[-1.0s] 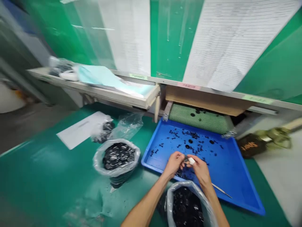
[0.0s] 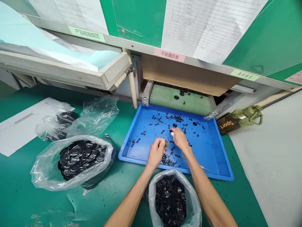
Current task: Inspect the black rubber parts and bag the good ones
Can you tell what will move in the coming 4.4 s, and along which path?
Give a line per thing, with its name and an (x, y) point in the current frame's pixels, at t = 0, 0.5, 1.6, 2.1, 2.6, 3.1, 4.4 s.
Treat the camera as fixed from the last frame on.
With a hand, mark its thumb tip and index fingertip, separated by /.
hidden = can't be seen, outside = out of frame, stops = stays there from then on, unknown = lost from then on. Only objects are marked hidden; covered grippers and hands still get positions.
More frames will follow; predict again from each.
black rubber disc: (166, 144) (163, 152) outside (162, 177) (168, 150) (165, 144) (169, 150)
black rubber disc: (173, 132) (174, 135) (179, 156) (177, 157) (170, 148) hidden hidden
black rubber disc: (175, 125) (175, 125) (175, 125) (175, 125) (175, 125) (174, 125) (173, 144)
left hand: (164, 141)/(165, 144) (162, 147)/(163, 152) outside (163, 168)/(166, 164) (171, 143)/(172, 148) (166, 139)/(166, 143) (173, 145)/(170, 144)
right hand: (173, 135)/(168, 131) (176, 135)/(172, 132) (181, 158)/(180, 155) (178, 156)/(179, 157) (171, 145)/(167, 144) (175, 129)/(173, 125) (174, 148)/(169, 141)

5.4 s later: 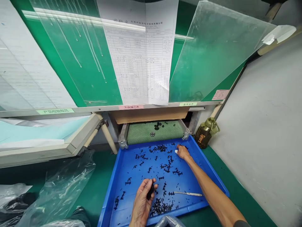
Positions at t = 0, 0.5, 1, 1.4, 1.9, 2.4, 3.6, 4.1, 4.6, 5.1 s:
black rubber disc: (151, 190) (156, 197) (154, 199) (148, 188) (147, 193) (153, 200) (151, 195) (159, 205) (147, 191) (145, 191)
black rubber disc: (178, 148) (158, 185) (157, 191) hidden hidden hidden hidden hidden hidden hidden
black rubber disc: (152, 134) (152, 134) (152, 134) (153, 138) (150, 166) (155, 192) (152, 183) (160, 193) hidden hidden
left hand: (153, 180)/(150, 181) (158, 185)/(160, 188) (156, 183)/(157, 190) (145, 180)/(149, 178) (147, 179)/(148, 178) (155, 183)/(157, 189) (152, 182)/(154, 184) (160, 187)/(161, 195) (145, 179)/(150, 185) (145, 181)/(144, 176)
right hand: (174, 149)/(175, 147) (160, 185)/(156, 182) (159, 186)/(155, 189) (156, 140)/(153, 136) (156, 162)/(151, 163) (158, 187)/(155, 188) (154, 176)/(152, 175) (164, 188)/(158, 190) (164, 131)/(162, 131) (164, 126)/(162, 124)

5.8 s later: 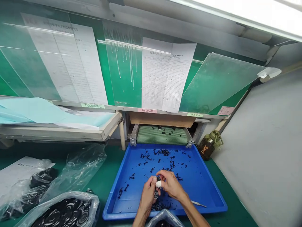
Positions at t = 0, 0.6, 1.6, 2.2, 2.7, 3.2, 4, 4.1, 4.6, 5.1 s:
slim metal trimming tool: (197, 204) (197, 204) (197, 204) (197, 204) (197, 204) (197, 204) (182, 198) (180, 185) (176, 175) (177, 177)
black rubber disc: (156, 192) (149, 184) hidden hidden hidden hidden hidden hidden hidden hidden
black rubber disc: (158, 180) (146, 175) hidden hidden hidden hidden hidden hidden hidden hidden
small black rubber cap: hidden hidden hidden hidden hidden hidden (168, 159) (167, 163) (161, 167) (160, 168)
left hand: (157, 176)/(159, 183) (149, 174)/(152, 178) unknown
right hand: (161, 182)/(157, 181) (160, 172)/(155, 173) (184, 197)/(180, 195) outside (180, 198)/(175, 197) (185, 196)/(178, 193) (188, 199)/(182, 201) (186, 190)/(179, 190) (173, 176)/(165, 167) (168, 175)/(163, 170)

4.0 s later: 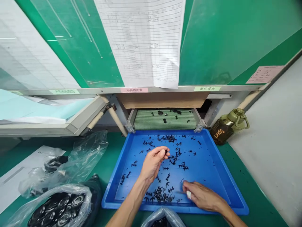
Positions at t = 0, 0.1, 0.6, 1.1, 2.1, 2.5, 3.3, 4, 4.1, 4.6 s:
slim metal trimming tool: (185, 192) (180, 180) (149, 172) (145, 177) hidden hidden (140, 158) (144, 157) (144, 160) hidden
small black rubber cap: (166, 151) (164, 157) (156, 163) (155, 164) hidden hidden hidden hidden hidden hidden
small black rubber cap: hidden hidden hidden hidden (161, 123) (152, 151) (150, 152) (150, 156) stops
left hand: (165, 151)/(167, 147) (164, 157)/(163, 150) (158, 166)/(156, 160) (156, 166)/(154, 162) (150, 151)/(151, 148) (151, 147)/(154, 147) (148, 152)/(153, 149) (152, 156)/(153, 152) stops
right hand: (192, 192)/(185, 193) (190, 183)/(182, 183) (171, 172)/(161, 161) (164, 172)/(159, 164) (163, 126)/(160, 124) (157, 152)/(150, 149) (162, 158)/(157, 156) (161, 160)/(155, 157) (160, 161)/(155, 160) (169, 144)/(165, 141)

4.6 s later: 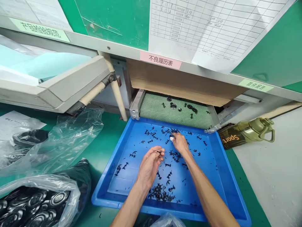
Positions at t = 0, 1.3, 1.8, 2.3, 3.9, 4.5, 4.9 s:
slim metal trimming tool: hidden (188, 171) (188, 170) (190, 174) (203, 171) (199, 185) (201, 190)
small black rubber cap: (172, 136) (164, 153) (163, 152) (164, 153) hidden hidden hidden
small black rubber cap: hidden hidden hidden hidden (188, 152) (173, 164) (174, 165)
left hand: (161, 151)/(160, 148) (166, 155)/(165, 150) (163, 154)/(162, 150) (165, 156)/(162, 153) (178, 211)/(188, 198) (176, 169)/(171, 160) (177, 171)/(170, 163)
right hand: (176, 139)/(171, 135) (181, 165)/(172, 157) (177, 166)/(168, 157) (176, 165)/(167, 157) (191, 154)/(186, 151) (191, 178)/(180, 164) (189, 182)/(177, 171)

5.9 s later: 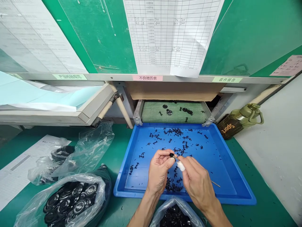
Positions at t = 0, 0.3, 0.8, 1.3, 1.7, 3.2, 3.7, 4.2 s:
small black rubber cap: (172, 155) (172, 155) (161, 149) hidden hidden hidden hidden hidden
black rubber disc: (169, 112) (169, 112) (169, 112) (170, 117) (170, 153) (178, 153) (177, 160) (170, 155)
left hand: (174, 160)/(168, 155) (174, 159)/(170, 156) (161, 150)/(159, 148) (158, 146)/(160, 146) (168, 150)/(168, 157) unknown
right hand: (186, 167)/(175, 159) (183, 166)/(175, 163) (179, 117)/(174, 117) (172, 121)/(170, 122) (176, 155)/(171, 155) (177, 146)/(173, 144) (178, 157)/(174, 159) (188, 112)/(189, 110)

